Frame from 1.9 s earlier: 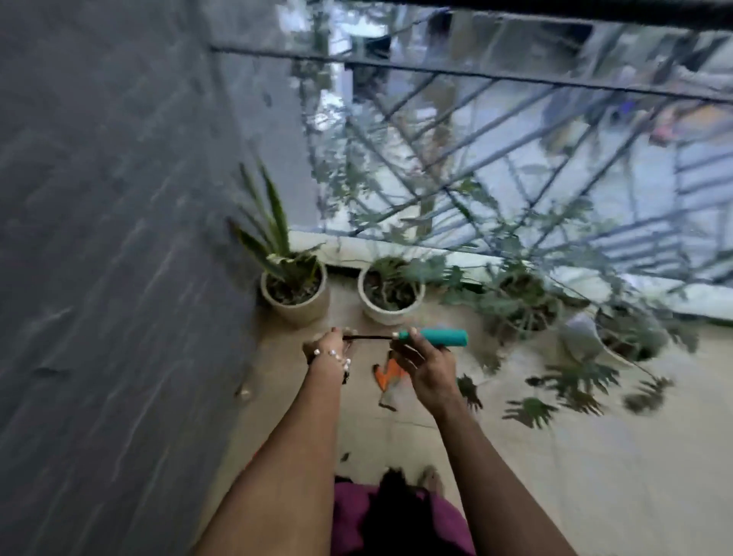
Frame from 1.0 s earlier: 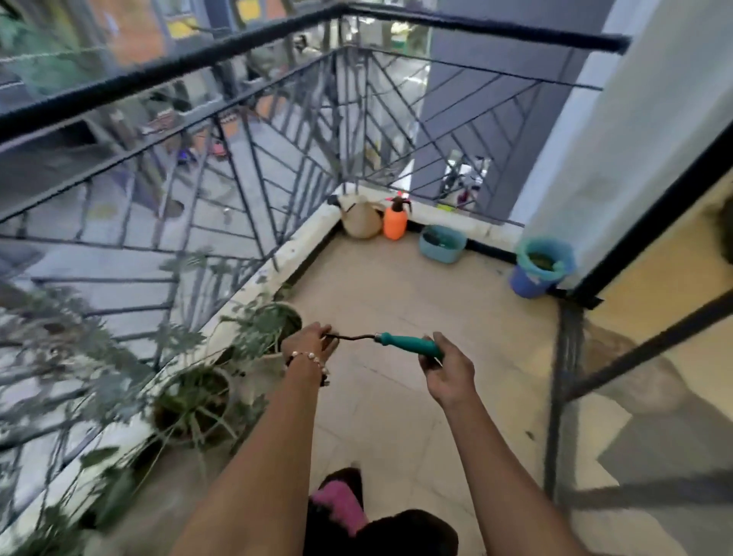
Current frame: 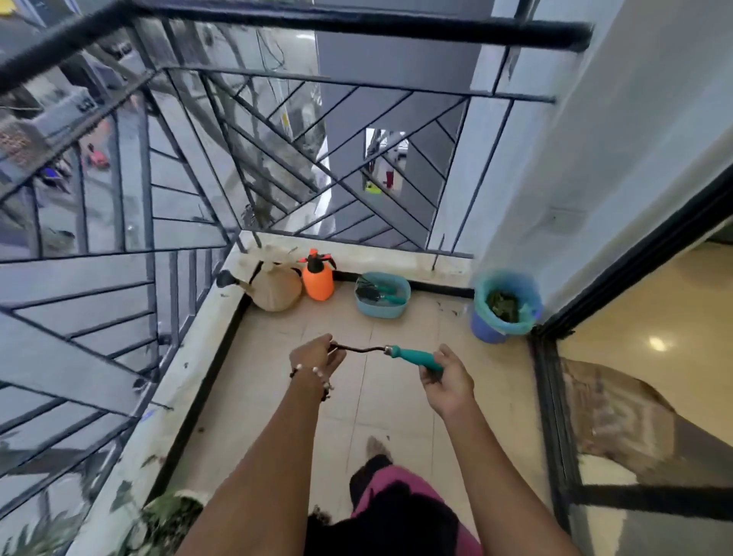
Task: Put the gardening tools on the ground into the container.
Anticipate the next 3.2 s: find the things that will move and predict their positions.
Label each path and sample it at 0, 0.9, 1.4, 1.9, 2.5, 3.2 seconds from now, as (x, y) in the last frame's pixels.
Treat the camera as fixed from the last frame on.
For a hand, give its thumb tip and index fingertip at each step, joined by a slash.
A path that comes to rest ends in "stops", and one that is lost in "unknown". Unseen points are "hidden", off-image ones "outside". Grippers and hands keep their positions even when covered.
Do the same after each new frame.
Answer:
teal-handled hand weeder: (392, 351) (384, 249) (382, 288) (380, 263) hidden hidden
left hand: (334, 341)/(334, 343) (349, 247)/(351, 244) (357, 292)/(359, 292) (353, 276)/(356, 273) (325, 220)/(324, 216) outside
right hand: (431, 357)/(436, 348) (396, 245)/(395, 248) (384, 292)/(386, 289) (384, 269)/(384, 266) (344, 196)/(342, 196) (198, 481)/(209, 483)

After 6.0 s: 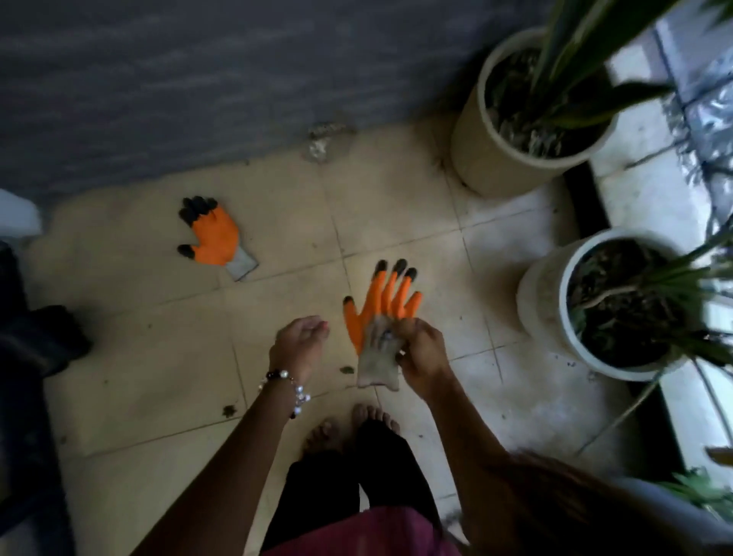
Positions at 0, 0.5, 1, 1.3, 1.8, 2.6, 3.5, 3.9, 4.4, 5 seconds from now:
orange and grey gardening glove: (381, 321) (232, 304) (121, 290) (88, 280) outside hidden hidden hidden hidden outside
orange and grey gardening glove: (215, 237) (215, 237) (210, 238) (195, 235) outside hidden hidden hidden hidden outside
right hand: (394, 334)/(392, 330) (212, 271)/(220, 273) (168, 242)/(183, 217) (185, 224)/(189, 222) unknown

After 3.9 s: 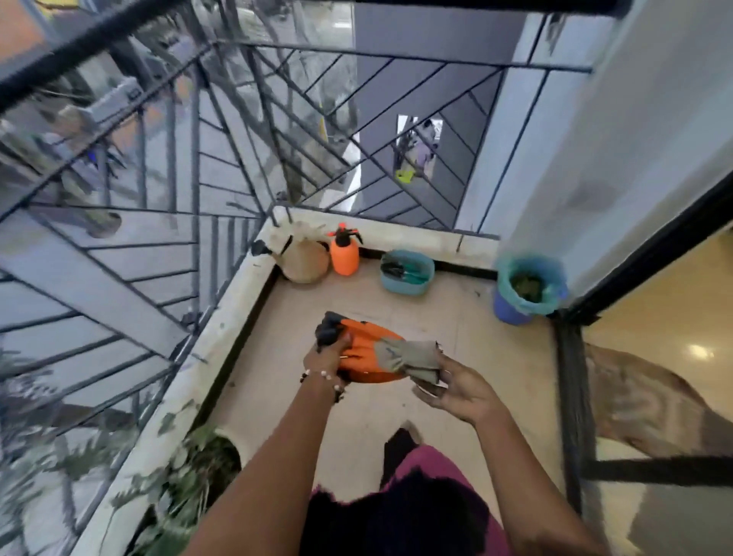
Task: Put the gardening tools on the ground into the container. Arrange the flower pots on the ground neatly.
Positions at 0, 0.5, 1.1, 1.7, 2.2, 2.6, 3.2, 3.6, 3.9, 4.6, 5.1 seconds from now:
orange and grey gardening glove: (373, 353) (412, 246) (408, 237) (404, 271) stops
orange and grey gardening glove: (373, 337) (416, 250) (409, 228) (408, 255) (421, 211) hidden hidden hidden hidden hidden hidden
left hand: (354, 336)/(343, 333) (395, 220)/(395, 224) (398, 214)/(395, 213) (392, 252)/(387, 254) (411, 219)/(413, 217) (462, 205)/(463, 208) (602, 407)/(603, 413) outside outside outside outside
right hand: (429, 355)/(425, 362) (452, 233)/(462, 233) (433, 229)/(432, 221) (420, 270)/(420, 269) (440, 226)/(439, 219) (497, 227)/(495, 220) (591, 536)/(602, 525) outside outside outside outside

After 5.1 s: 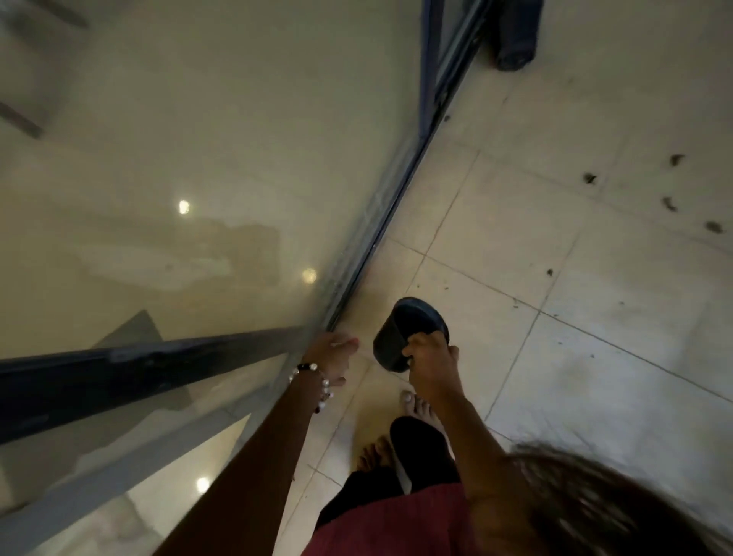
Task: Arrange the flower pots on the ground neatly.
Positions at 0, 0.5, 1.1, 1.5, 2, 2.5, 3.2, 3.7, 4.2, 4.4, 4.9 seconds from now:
small black plastic flower pot: (409, 334) outside hidden hidden outside outside outside stops
left hand: (356, 341)/(353, 341) outside/(654, 524) unknown
right hand: (418, 357)/(405, 342) outside unknown

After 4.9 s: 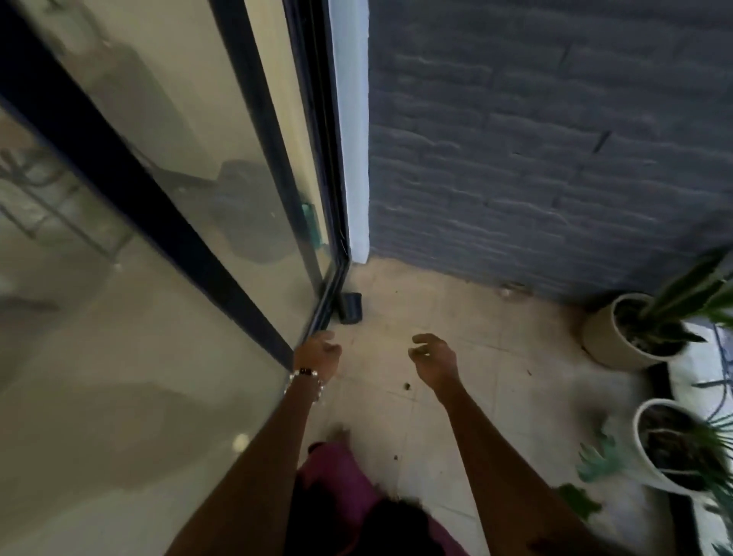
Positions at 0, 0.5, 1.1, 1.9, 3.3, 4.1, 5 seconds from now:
small black plastic flower pot: (349, 307) (349, 307) (349, 309) (382, 242) outside outside outside
left hand: (342, 350)/(335, 343) (334, 273)/(329, 276) (336, 282)/(332, 303) (369, 245)/(363, 238) outside unknown
right hand: (411, 355)/(412, 346) (377, 281)/(377, 278) (354, 294)/(363, 292) (397, 237)/(405, 239) unknown

